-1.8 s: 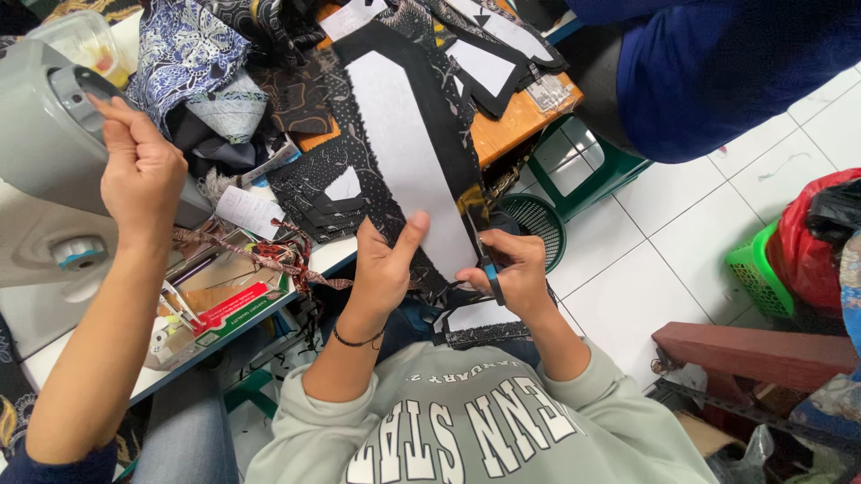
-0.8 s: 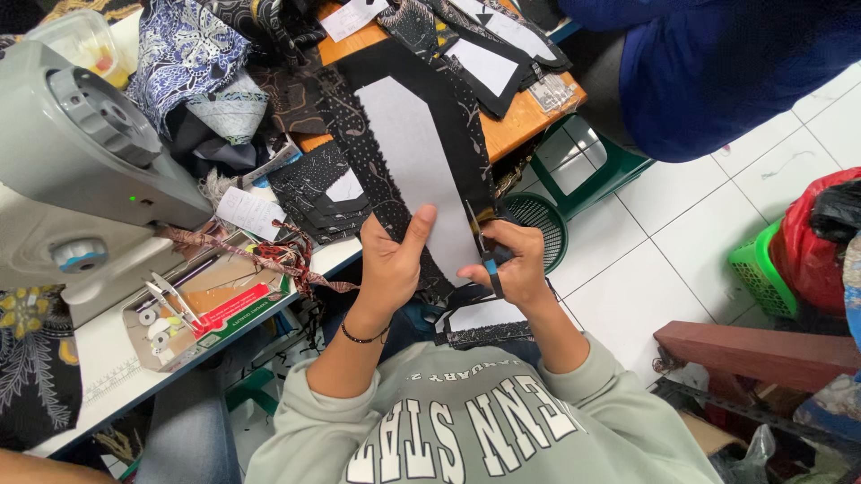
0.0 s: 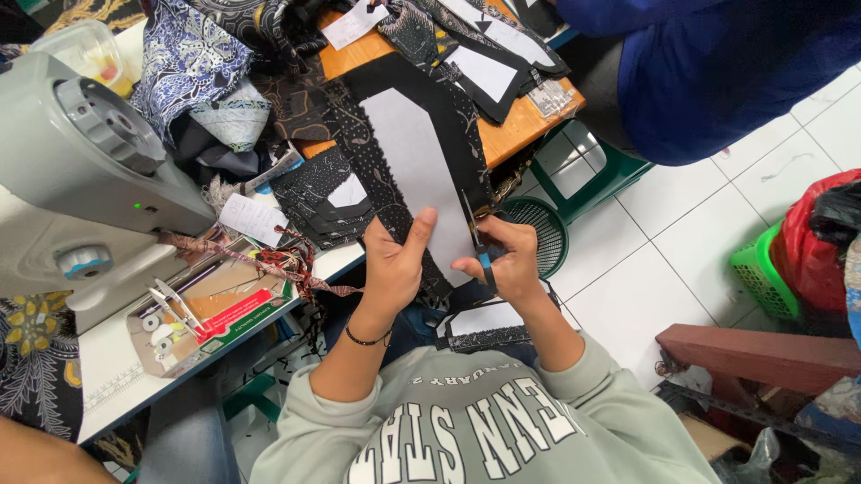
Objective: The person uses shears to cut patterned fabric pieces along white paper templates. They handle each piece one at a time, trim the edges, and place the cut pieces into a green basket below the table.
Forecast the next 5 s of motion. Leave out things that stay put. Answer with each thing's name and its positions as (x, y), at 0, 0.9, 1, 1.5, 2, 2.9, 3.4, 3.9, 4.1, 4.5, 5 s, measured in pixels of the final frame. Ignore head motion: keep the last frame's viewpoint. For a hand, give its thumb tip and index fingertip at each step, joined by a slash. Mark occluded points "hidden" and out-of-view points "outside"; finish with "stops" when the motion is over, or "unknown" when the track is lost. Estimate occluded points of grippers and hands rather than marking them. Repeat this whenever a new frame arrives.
shears with blue-black handles: (478, 243) (483, 241) (482, 239) (483, 239) (491, 237) (492, 237) (495, 233) (498, 229) (498, 229) (511, 237) (515, 248)
black patterned fabric piece with white template: (416, 177) (428, 186) (429, 184) (430, 187) (444, 192) (453, 204) (460, 209) (460, 212) (460, 212) (451, 209) (463, 223)
left hand: (429, 214)/(434, 204) (436, 195)/(440, 187) (436, 195)/(439, 188) (437, 200)/(441, 197) (443, 194)/(438, 201) (446, 191)/(447, 215) (453, 203)/(462, 220) (459, 209)/(468, 212) (459, 210)/(469, 214) (445, 193)/(471, 182) (459, 212)/(476, 217)
right hand: (449, 266)/(465, 230) (452, 260)/(472, 227) (452, 260)/(469, 226) (453, 256)/(467, 232) (460, 254)/(478, 229) (464, 255)/(475, 228) (468, 253)/(479, 228) (467, 248)/(480, 224) (464, 242)/(481, 222) (487, 263)/(492, 238) (499, 275)/(499, 242)

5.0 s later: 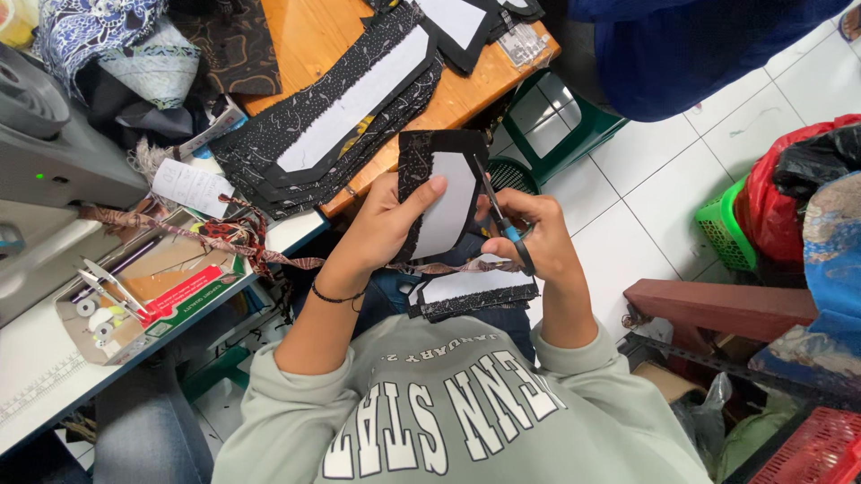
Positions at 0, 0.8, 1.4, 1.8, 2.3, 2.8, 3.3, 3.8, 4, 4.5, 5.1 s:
shears with blue-black handles: (500, 218) (507, 216) (505, 217) (505, 217) (503, 216) (537, 188) (590, 158) (514, 173) (483, 211) (457, 201) (452, 198)
black patterned fabric piece with white template: (444, 192) (448, 200) (448, 200) (449, 200) (452, 203) (449, 220) (400, 260) (376, 172) (367, 163) (366, 170) (368, 183)
right hand: (484, 249)/(482, 211) (486, 248)/(490, 217) (478, 245)/(489, 212) (476, 242)/(490, 216) (471, 236)/(489, 214) (502, 209)/(505, 177) (534, 182)/(559, 155) (485, 199)/(492, 155) (460, 245)/(457, 207) (430, 227)/(434, 197) (423, 221)/(432, 194)

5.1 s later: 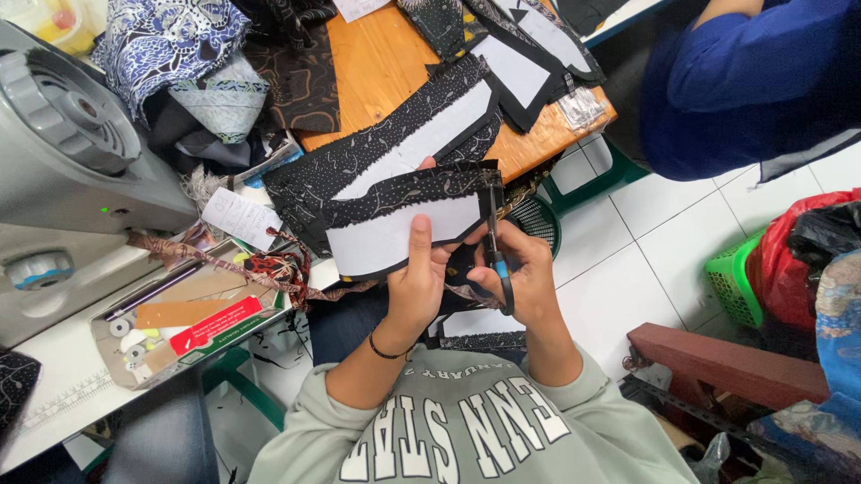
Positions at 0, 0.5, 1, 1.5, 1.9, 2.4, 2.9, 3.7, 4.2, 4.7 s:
shears with blue-black handles: (495, 250) (497, 252) (503, 245) (505, 240) (515, 241) (445, 389) (444, 354) (472, 292) (533, 292) (558, 247)
black patterned fabric piece with white template: (409, 222) (404, 224) (404, 236) (410, 232) (411, 230) (509, 154) (482, 310) stops
black and gold patterned fabric piece with white template: (401, 142) (401, 142) (401, 142) (401, 142) (401, 142) (401, 142) (401, 142) (423, 129) (515, 149) (583, 257)
left hand: (420, 220)/(439, 194) (422, 227)/(447, 207) (432, 234)/(450, 212) (437, 236)/(445, 205) (446, 235)/(452, 205) (527, 242)/(524, 218) (475, 290)/(479, 264) (400, 114)/(379, 102) (468, 100)/(428, 81) (574, 179)/(511, 92)
right hand: (465, 272)/(473, 241) (466, 269)/(479, 245) (469, 265)/(481, 236) (474, 256)/(484, 233) (483, 253)/(495, 231) (447, 438)/(428, 398) (435, 389)/(429, 368) (463, 314)/(456, 303) (508, 311)/(514, 241) (521, 267)/(520, 222)

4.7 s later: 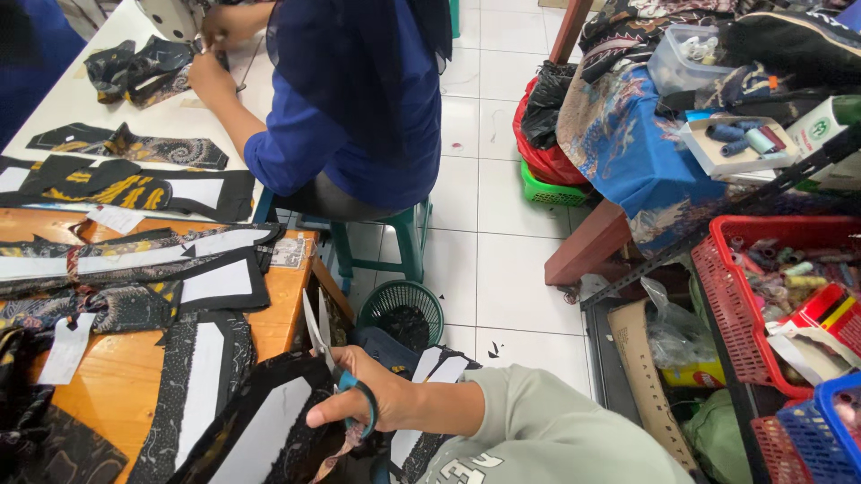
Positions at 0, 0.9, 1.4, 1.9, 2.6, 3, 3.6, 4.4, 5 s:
shears with blue-black handles: (335, 368) (345, 370) (344, 405) (347, 403) (341, 397) (342, 394) (339, 391) (343, 378) (392, 322)
black and gold patterned fabric piece with white template: (262, 428) (194, 448) (211, 471) (220, 477) (242, 464) (242, 473) (247, 472) (260, 459) (265, 410)
left hand: (196, 407)/(143, 382) (240, 440)/(263, 388) (266, 441)/(279, 402) (276, 441)/(280, 407) (293, 431)/(305, 392) (297, 431)/(310, 394) (307, 432)/(309, 405) (315, 419)/(314, 395) (347, 380)/(350, 360)
right hand: (315, 418)/(297, 384) (329, 409)/(314, 372) (341, 450)/(329, 415) (339, 444)/(339, 410) (332, 439)/(333, 402) (336, 439)/(334, 401) (334, 434)/(329, 400) (332, 414)/(333, 387) (361, 357)/(365, 323)

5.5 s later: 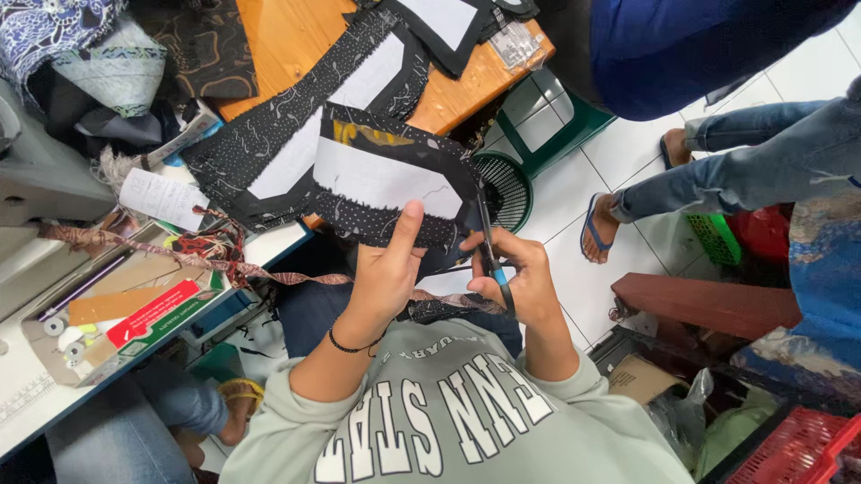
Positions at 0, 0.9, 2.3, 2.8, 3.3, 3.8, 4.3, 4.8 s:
shears with blue-black handles: (491, 255) (491, 251) (500, 251) (500, 248) (501, 245) (506, 247) (520, 256) (526, 259)
black and gold patterned fabric piece with white template: (390, 186) (397, 189) (402, 189) (408, 190) (412, 192) (412, 187) (406, 172) (424, 166)
left hand: (413, 211)/(424, 188) (427, 219)/(442, 212) (432, 220)/(445, 212) (441, 225)/(455, 221) (449, 231)/(462, 227) (410, 205)/(406, 174) (409, 191)/(410, 163) (438, 191)/(442, 166)
right hand: (465, 287)/(468, 250) (463, 275)/(471, 248) (470, 274)/(483, 249) (470, 269)/(487, 246) (467, 262)/(481, 234) (473, 261)/(486, 235) (506, 290)/(501, 256) (504, 293)/(504, 254)

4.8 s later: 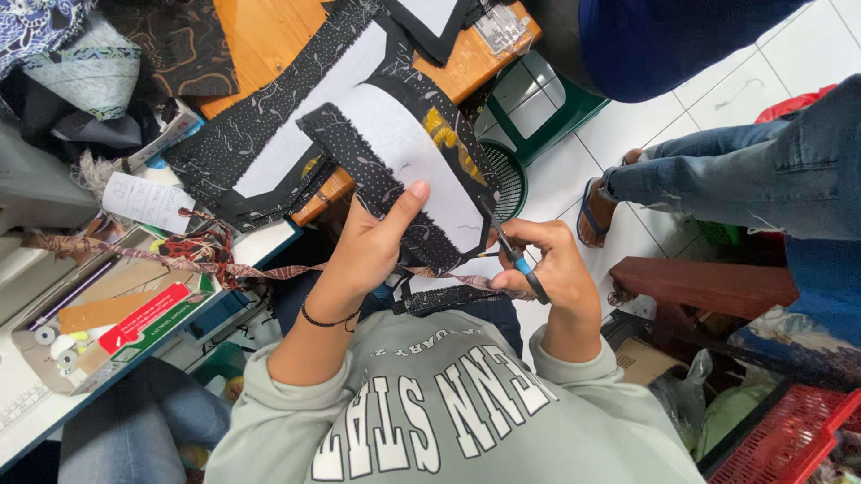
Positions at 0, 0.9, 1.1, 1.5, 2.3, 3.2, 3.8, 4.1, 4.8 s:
shears with blue-black handles: (513, 253) (507, 248) (506, 246) (501, 243) (499, 246) (493, 236) (486, 229) (487, 233) (482, 227)
black and gold patterned fabric piece with white template: (404, 164) (397, 162) (399, 164) (393, 159) (371, 129) (383, 135) (386, 137) (416, 140) (414, 137)
left hand: (418, 189)/(423, 163) (416, 190)/(421, 168) (416, 194)/(425, 174) (416, 198)/(417, 168) (401, 189)/(407, 174) (417, 201)/(425, 199) (421, 203)/(428, 198) (413, 176)/(425, 161) (422, 181)/(428, 164)
right hand: (492, 289)/(491, 249) (480, 275)/(491, 243) (481, 277)/(490, 242) (475, 271)/(489, 240) (471, 273)/(487, 234) (463, 263)/(486, 223) (455, 253)/(476, 213) (454, 254)/(470, 217) (453, 248)/(466, 214)

